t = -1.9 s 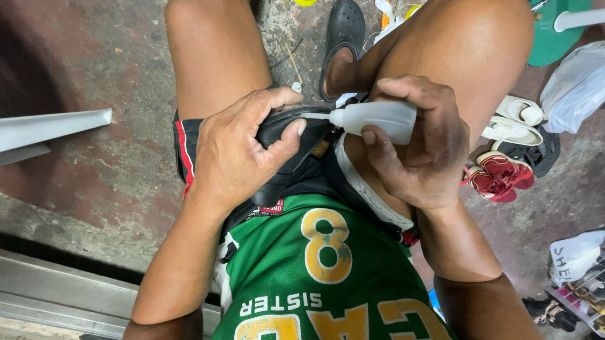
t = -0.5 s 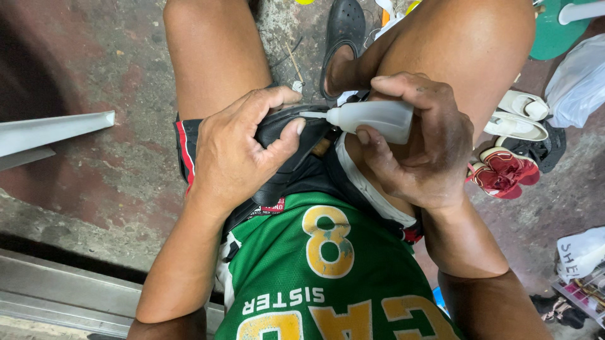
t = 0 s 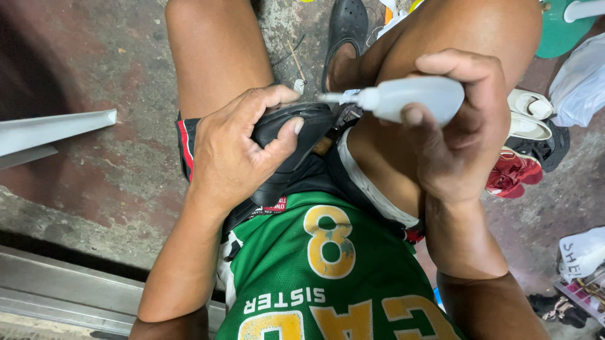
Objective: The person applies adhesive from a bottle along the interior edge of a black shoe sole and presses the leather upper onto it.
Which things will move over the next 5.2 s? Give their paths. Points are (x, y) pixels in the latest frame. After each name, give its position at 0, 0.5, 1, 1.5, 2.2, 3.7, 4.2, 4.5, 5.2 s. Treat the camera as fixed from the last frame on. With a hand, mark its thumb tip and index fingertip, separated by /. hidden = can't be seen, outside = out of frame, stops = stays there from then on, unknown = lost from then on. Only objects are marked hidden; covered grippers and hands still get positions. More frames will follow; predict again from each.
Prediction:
translucent glue bottle: (411, 100) (340, 67) (354, 93) (343, 95) (336, 100) (342, 96) (345, 99) (345, 101) (364, 32)
black leather loafer: (288, 146) (247, 129) (275, 160) (275, 156) (282, 147) (265, 145) (259, 154) (256, 161) (81, 160)
left hand: (296, 125)/(290, 95) (281, 116)/(264, 72) (307, 130)/(296, 105) (299, 130)/(294, 105) (300, 124)/(287, 103) (285, 128)/(259, 56) (246, 221)/(225, 197) (225, 180)/(235, 147) (40, 210)/(83, 148)
right hand: (402, 109)/(433, 73) (337, 80)/(329, 45) (333, 110)/(342, 71) (320, 115)/(333, 74) (308, 121)/(324, 76) (313, 119)/(329, 75) (318, 116)/(333, 77) (325, 114)/(332, 78) (357, 48)/(358, 6)

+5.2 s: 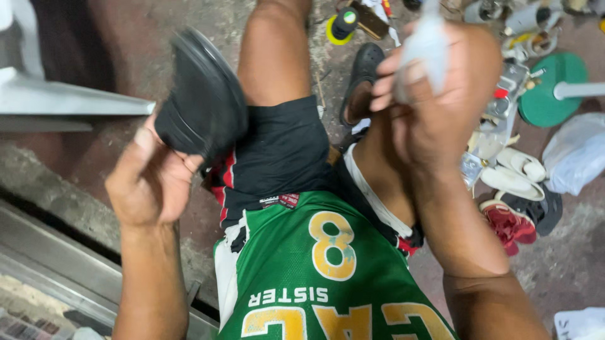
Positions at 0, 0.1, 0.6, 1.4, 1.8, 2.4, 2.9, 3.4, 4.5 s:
translucent glue bottle: (423, 57) (459, 27) (454, 19) (445, 2) (393, 33) (436, 86) (414, 106) (368, 91) (400, 94)
black leather loafer: (201, 99) (148, 89) (165, 69) (184, 74) stops
black leather loafer with white label: hidden (210, 144) (210, 144) (190, 114) (239, 94) (348, 151) (342, 150) (315, 145) (309, 141)
left hand: (142, 139)/(182, 105) (102, 128)/(143, 100) (168, 91)/(176, 101) (175, 138)/(171, 128) (238, 132)/(242, 113) (315, 190)/(321, 140) (297, 190)/(326, 101) (327, 116)/(299, 54) (315, 98)/(286, 52)
right hand: (418, 65)/(420, 41) (451, 35)/(461, 1) (452, 23)/(454, 13) (433, 11)/outside (365, 51)/(377, 13) (404, 103)/(422, 61) (379, 121)/(402, 90) (345, 104)/(352, 82) (394, 103)/(398, 91)

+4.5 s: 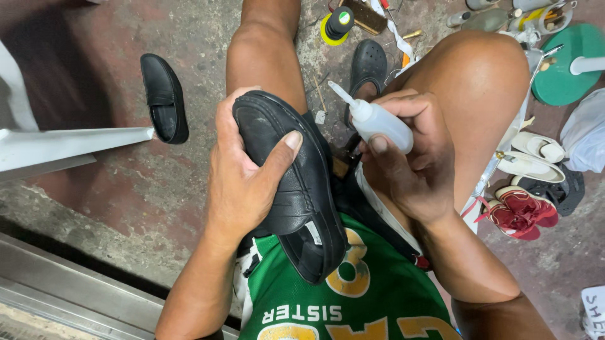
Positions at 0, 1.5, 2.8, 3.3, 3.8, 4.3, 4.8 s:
translucent glue bottle: (380, 126) (367, 142) (361, 146) (364, 158) (377, 163) (364, 161) (365, 173)
right hand: (375, 138)/(379, 121) (357, 146)/(377, 120) (351, 151)/(369, 131) (357, 160)/(371, 144) (367, 162)/(389, 152) (357, 161)/(369, 148) (366, 176)/(370, 160)

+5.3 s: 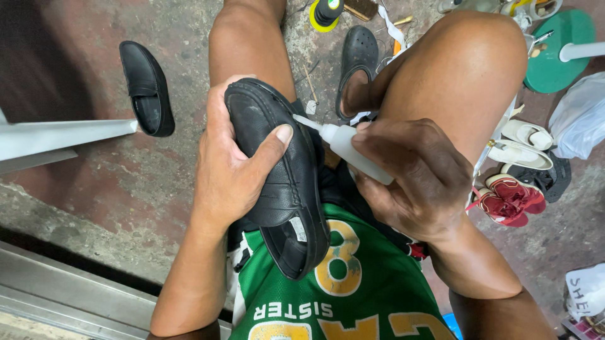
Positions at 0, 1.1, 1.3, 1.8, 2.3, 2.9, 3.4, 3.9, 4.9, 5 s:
translucent glue bottle: (355, 151) (347, 100) (342, 104) (342, 106) (353, 96) (347, 101) (360, 96) (352, 109) (363, 103) (358, 108)
black leather loafer with white label: (279, 178) (291, 182) (293, 180) (296, 182) (304, 181) (305, 187) (311, 188) (300, 184) (296, 164) (295, 168)
left hand: (282, 130)/(250, 83) (298, 145)/(278, 80) (298, 144)/(285, 81) (307, 139)/(289, 87) (312, 135)/(302, 88) (317, 134)/(302, 92) (315, 125)/(310, 98) (312, 155)/(296, 96) (298, 114)/(293, 80) (297, 112)/(290, 84)
right hand: (355, 156)/(360, 138) (341, 112)/(338, 70) (330, 123)/(330, 80) (325, 129)/(321, 90) (338, 117)/(328, 87) (330, 124)/(316, 99) (339, 118)/(327, 96) (343, 128)/(321, 104) (341, 121)/(334, 99) (332, 126)/(329, 106)

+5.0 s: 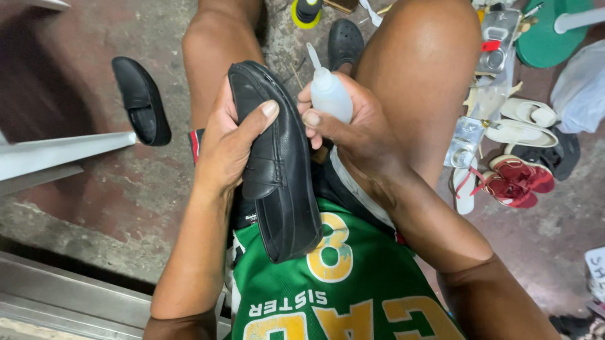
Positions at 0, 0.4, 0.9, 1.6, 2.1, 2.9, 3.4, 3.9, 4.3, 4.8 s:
translucent glue bottle: (331, 95) (323, 101) (321, 103) (322, 109) (324, 114) (337, 98) (343, 99) (334, 107) stops
left hand: (272, 105)/(265, 79) (274, 109)/(262, 82) (273, 114)/(261, 87) (283, 152)/(238, 63) (278, 149)/(235, 65) (293, 155)/(250, 61) (290, 152)/(250, 63) (286, 150)/(248, 64) (282, 150)/(245, 68) (279, 143)/(236, 64)
right hand: (307, 115)/(304, 97) (300, 126)/(301, 106) (300, 127)/(299, 108) (301, 135)/(299, 113) (301, 138)/(301, 117) (306, 120)/(314, 106) (316, 123)/(318, 106) (307, 137)/(315, 117) (308, 131)/(314, 116) (305, 131)/(314, 114)

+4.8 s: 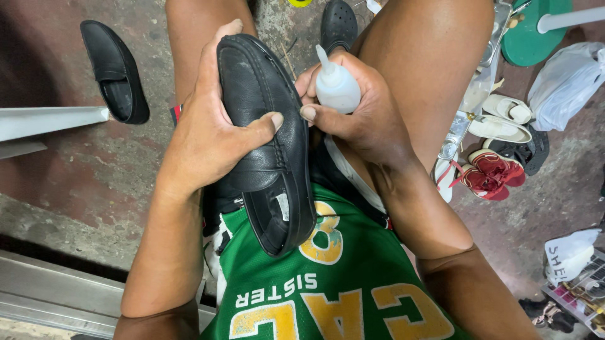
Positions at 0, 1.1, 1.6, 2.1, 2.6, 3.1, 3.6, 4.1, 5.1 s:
translucent glue bottle: (337, 87) (346, 125) (345, 132) (363, 141) (350, 139) (357, 146) (352, 142) (355, 147) (352, 135)
black leather loafer with white label: (268, 144) (256, 159) (260, 158) (264, 156) stops
left hand: (274, 122)/(229, 29) (262, 123)/(208, 32) (267, 122)/(214, 29) (271, 125)/(223, 27) (272, 124)/(223, 28) (270, 125)/(224, 28) (273, 126)/(227, 30) (272, 123)/(225, 29) (275, 123)/(230, 24)
right hand: (303, 110)/(313, 92) (334, 130)/(356, 108) (336, 137)/(352, 118) (351, 146)/(375, 127) (347, 141)/(357, 124) (349, 144)/(365, 127) (349, 142)/(356, 126) (359, 145)/(360, 131) (348, 136)/(356, 119)

